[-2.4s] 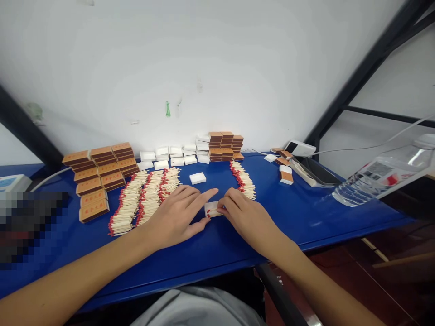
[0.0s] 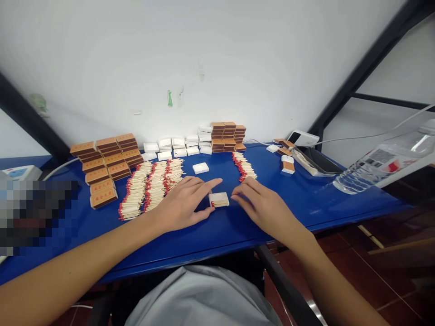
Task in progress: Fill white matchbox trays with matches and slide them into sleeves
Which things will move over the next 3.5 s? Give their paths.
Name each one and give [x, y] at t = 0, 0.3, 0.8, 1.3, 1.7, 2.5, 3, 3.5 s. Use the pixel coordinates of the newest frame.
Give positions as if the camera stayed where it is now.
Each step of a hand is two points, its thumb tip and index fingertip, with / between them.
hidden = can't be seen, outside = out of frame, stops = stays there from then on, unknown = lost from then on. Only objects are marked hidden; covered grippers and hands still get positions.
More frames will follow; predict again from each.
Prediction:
small bunch of red-tipped matches: hidden [249, 185] [249, 185] [249, 185] [219, 201] [220, 203] hidden hidden
small bunch of red-tipped matches: hidden hidden hidden hidden hidden [248, 184] [219, 201] [219, 202]
right hand: [236, 195]/[234, 197] [256, 187]/[252, 187] [254, 185]/[247, 187] [251, 184]/[251, 188] [224, 195]/[225, 198] [253, 184]/[254, 187] [226, 197]/[225, 202] [256, 180]/[256, 181]

